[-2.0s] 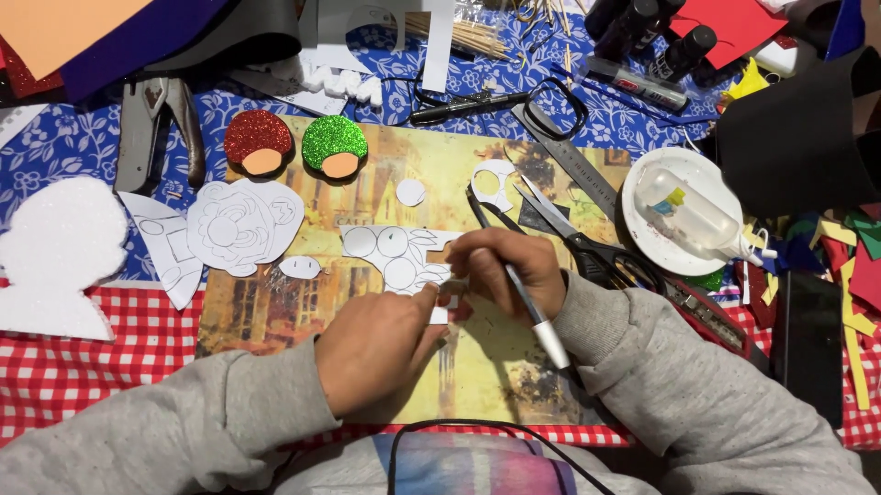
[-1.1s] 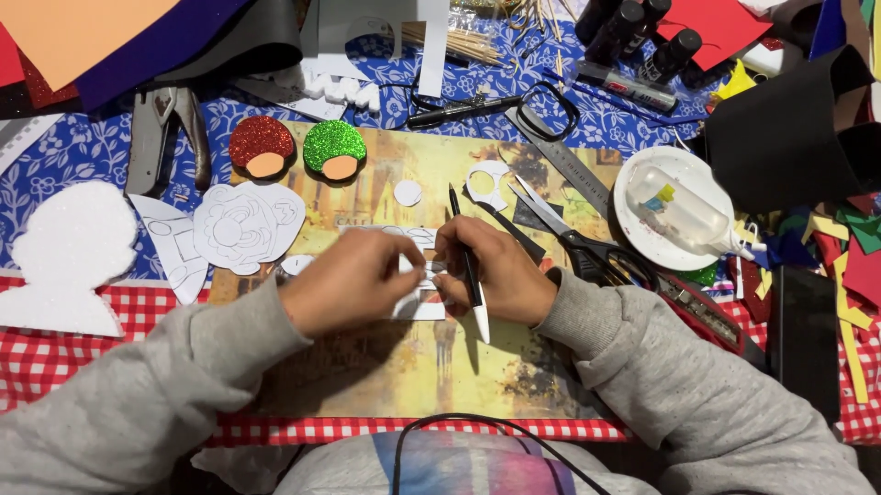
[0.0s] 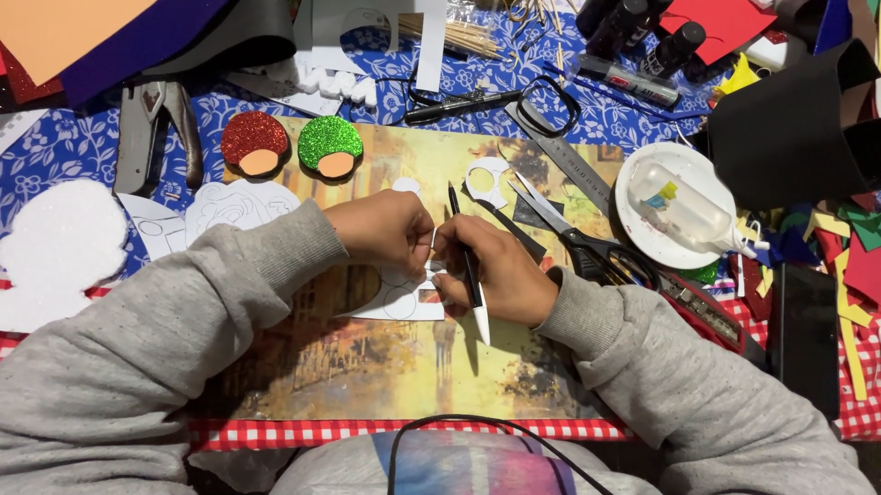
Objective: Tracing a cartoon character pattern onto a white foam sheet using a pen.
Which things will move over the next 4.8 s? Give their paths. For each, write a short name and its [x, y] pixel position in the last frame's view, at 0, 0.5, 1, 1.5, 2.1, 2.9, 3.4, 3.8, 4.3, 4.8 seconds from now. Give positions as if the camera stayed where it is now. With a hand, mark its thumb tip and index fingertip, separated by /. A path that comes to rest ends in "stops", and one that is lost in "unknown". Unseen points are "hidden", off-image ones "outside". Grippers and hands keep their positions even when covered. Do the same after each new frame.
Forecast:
black pen with white cap: [468, 264] [576, 278] [531, 288] [464, 291] [454, 289] [511, 290] [498, 307] [495, 305] [505, 289] [514, 264]
right hand: [444, 280]/[442, 250] [510, 261]/[489, 254] [467, 297]/[445, 289] [438, 294]/[440, 277] [435, 292]/[439, 267] [449, 310]/[438, 301] [443, 310]/[431, 299] [440, 310]/[430, 299] [449, 305]/[444, 296] [464, 291]/[461, 290]

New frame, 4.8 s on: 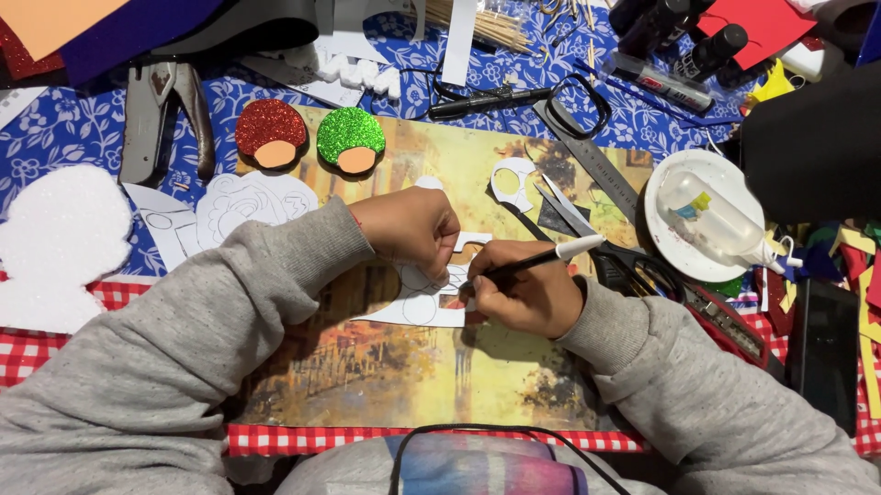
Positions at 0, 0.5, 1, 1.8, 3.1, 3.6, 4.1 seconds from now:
black pen with white cap: [534, 260] [567, 252] [557, 249] [545, 238] [527, 247] [521, 247] [536, 240]
white foam scrap with traced outlines: [417, 292] [446, 295] [435, 253] [420, 274] [446, 310] stops
left hand: [433, 276]/[430, 266] [441, 289]/[438, 273] [437, 302]/[432, 288] [476, 246]/[462, 233] [453, 271]/[457, 250] [438, 278]/[463, 266] [441, 275]/[466, 260]
right hand: [483, 285]/[480, 284] [536, 214]/[519, 203] [527, 214]/[509, 206] [491, 239]/[498, 211] [486, 258]/[491, 223] [487, 257]/[493, 226] [496, 241]/[505, 219]

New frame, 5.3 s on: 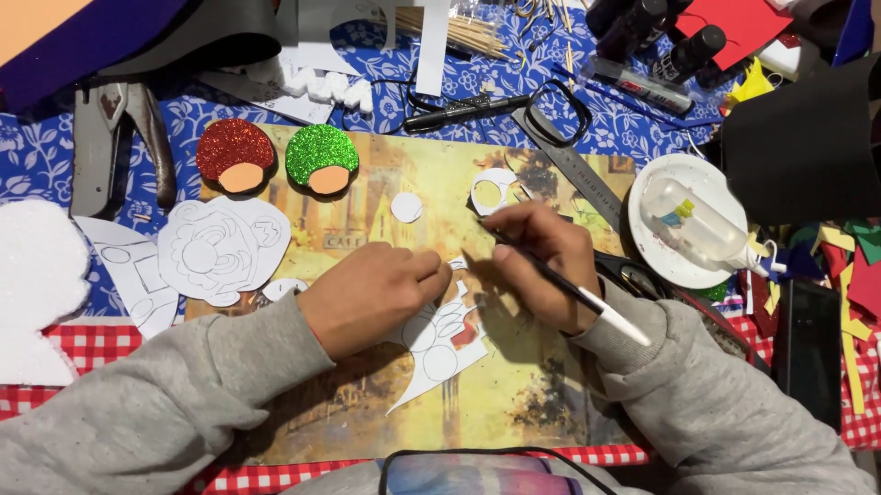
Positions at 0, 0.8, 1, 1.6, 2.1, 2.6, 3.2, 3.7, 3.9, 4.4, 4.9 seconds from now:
black pen with white cap: [564, 285] [541, 259] [541, 258] [552, 250] [549, 254] [545, 257] [557, 243] [552, 250] [549, 249] [529, 282] [499, 290]
right hand: [502, 248]/[494, 224] [476, 266]/[471, 256] [475, 263]/[472, 256] [484, 255]/[484, 255] [480, 262]/[481, 260] [474, 264]/[475, 260] [487, 250]/[485, 252] [487, 252]/[487, 254] [484, 254]/[484, 257] [487, 245]/[475, 233] [463, 267]/[466, 262]

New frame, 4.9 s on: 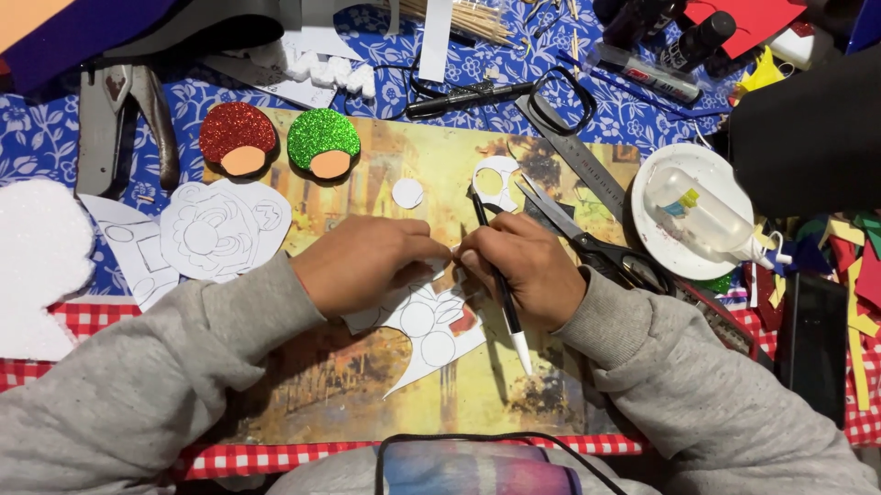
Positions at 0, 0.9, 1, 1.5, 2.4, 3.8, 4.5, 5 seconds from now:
black pen with white cap: [501, 282] [495, 290] [495, 296] [595, 288] [541, 259] [550, 244] [537, 252] [538, 316]
white foam scrap with traced outlines: [421, 315] [408, 316] stops
left hand: [425, 278]/[443, 263] [439, 237]/[436, 228] [435, 244]/[435, 231] [432, 241]/[438, 221] [430, 246]/[439, 226] stops
right hand: [465, 259]/[468, 254] [459, 271]/[464, 262] [460, 276]/[462, 266] [573, 229]/[510, 242] [466, 270]/[465, 260] [472, 255]/[477, 252] [461, 266]/[465, 255] [494, 238]/[477, 242]

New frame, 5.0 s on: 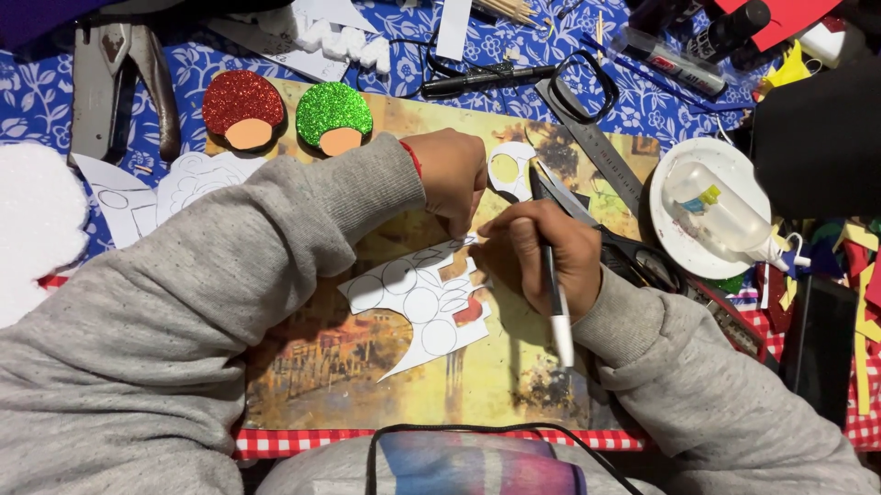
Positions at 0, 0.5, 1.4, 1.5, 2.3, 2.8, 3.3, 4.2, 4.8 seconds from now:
black pen with white cap: [555, 292] [513, 272] [525, 268] [527, 266] [534, 222] [535, 223] [537, 221] [562, 215] [507, 243]
white foam scrap with traced outlines: [418, 301] [423, 300] [413, 283] [411, 282] [408, 286] [408, 286] [408, 286] [408, 284] [413, 276]
left hand: [447, 233]/[455, 219] [452, 224]/[449, 221] [486, 315]/[459, 251] [483, 314]/[459, 254] [481, 320]/[457, 264] [483, 320]/[458, 262] [482, 317]/[459, 259] [483, 316]/[461, 257] [464, 320]/[473, 276]
right hand: [515, 219]/[498, 224] [482, 242]/[487, 248] [488, 233]/[489, 244] [492, 231]/[487, 244] [476, 247]/[475, 240] [475, 246]/[477, 238] [479, 243]/[480, 238] [497, 229]/[496, 223] [478, 244]/[484, 224]

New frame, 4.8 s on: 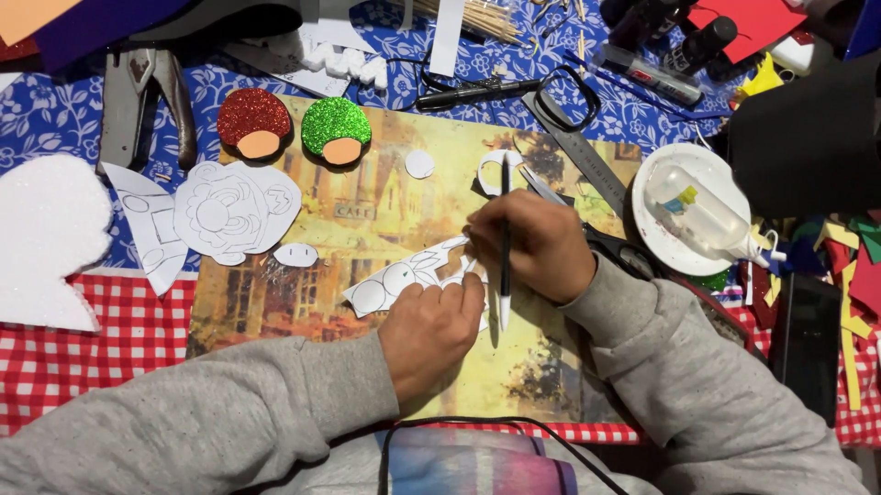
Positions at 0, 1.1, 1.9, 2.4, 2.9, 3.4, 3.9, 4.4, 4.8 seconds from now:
black pen with white cap: [505, 242] [497, 260] [501, 276] [505, 276] [518, 269] [495, 317] [502, 304] stops
white foam scrap with traced outlines: [405, 276] [421, 269] [411, 255] [414, 252] [418, 245] [414, 243] [418, 244] [411, 248] [411, 246]
left hand: [459, 321]/[469, 275] [414, 333]/[402, 275] [427, 345]/[442, 298] [425, 342]/[440, 296] [424, 339]/[440, 292] [422, 334]/[435, 289] [423, 341]/[440, 287] stops
right hand: [473, 243]/[480, 221] [467, 264]/[483, 245] [488, 275]/[485, 261] [489, 273]/[484, 256] [498, 259]/[509, 260] [475, 306]/[473, 301] [488, 297]/[483, 291] [479, 294]/[472, 284] [472, 286]/[462, 269]

